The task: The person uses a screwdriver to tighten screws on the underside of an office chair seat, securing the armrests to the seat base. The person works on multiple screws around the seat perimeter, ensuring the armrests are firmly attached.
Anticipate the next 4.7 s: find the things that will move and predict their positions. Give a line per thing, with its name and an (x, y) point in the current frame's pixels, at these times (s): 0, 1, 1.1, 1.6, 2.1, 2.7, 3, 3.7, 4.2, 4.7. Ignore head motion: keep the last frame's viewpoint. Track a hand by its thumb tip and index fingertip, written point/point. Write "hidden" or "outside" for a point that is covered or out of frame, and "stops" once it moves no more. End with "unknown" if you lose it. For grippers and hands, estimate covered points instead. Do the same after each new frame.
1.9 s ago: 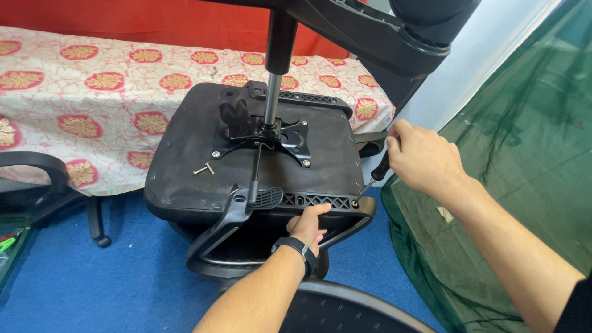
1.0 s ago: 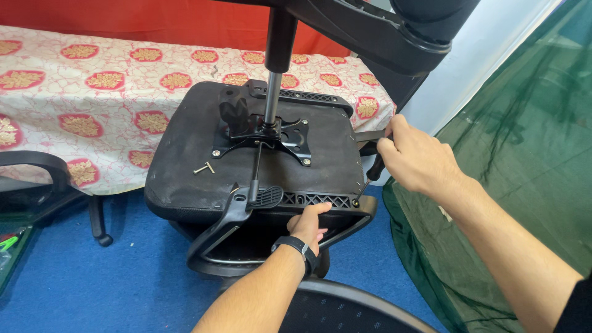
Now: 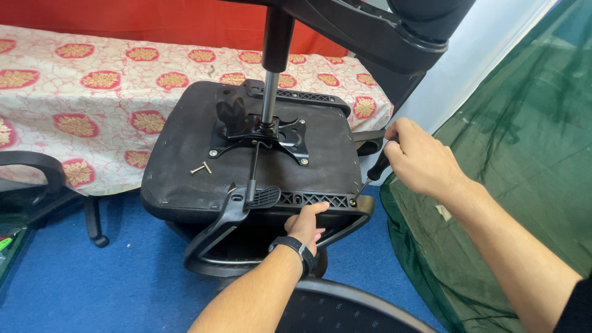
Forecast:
black-handled screwdriver: (378, 167) (381, 167) (380, 167) (376, 166) (376, 166) (374, 165) (374, 160) (344, 215) (343, 220) (346, 211)
silver screw: (206, 167) (206, 167) (206, 167) (206, 167) (206, 167) (206, 167) (206, 167) hidden hidden (237, 148)
left hand: (326, 204)/(311, 215) (325, 203)/(312, 214) (324, 203)/(311, 215) (323, 202)/(309, 214) (323, 202)/(307, 215) (324, 200)/(310, 215) (321, 210)/(310, 218) (277, 156)/(280, 161) (219, 175)/(210, 164) (240, 151)/(240, 145)
right hand: (386, 138)/(388, 136) (391, 136)/(391, 133) (386, 139)/(388, 137) (377, 145)/(387, 141) (373, 148)/(380, 133) (368, 153)/(376, 122) (370, 145)/(387, 119) (334, 225)/(337, 202) (338, 230)/(337, 205) (335, 219)/(337, 200)

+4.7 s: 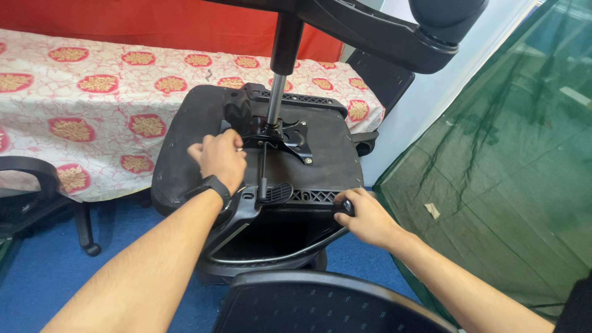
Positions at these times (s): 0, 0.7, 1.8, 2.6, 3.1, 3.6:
black-handled screwdriver: (347, 208) (370, 227) (316, 194) (316, 195) (313, 199) (318, 192)
left hand: (241, 153)/(241, 147) (328, 199)/(327, 187) (298, 231)/(300, 214) (299, 231)/(303, 214) (298, 217)/(301, 203) (304, 207)/(305, 204)
right hand: (336, 216)/(337, 199) (331, 191)/(338, 200) (313, 200)/(311, 196) (313, 200)/(309, 198) (310, 205)/(315, 203) (303, 198)/(318, 196)

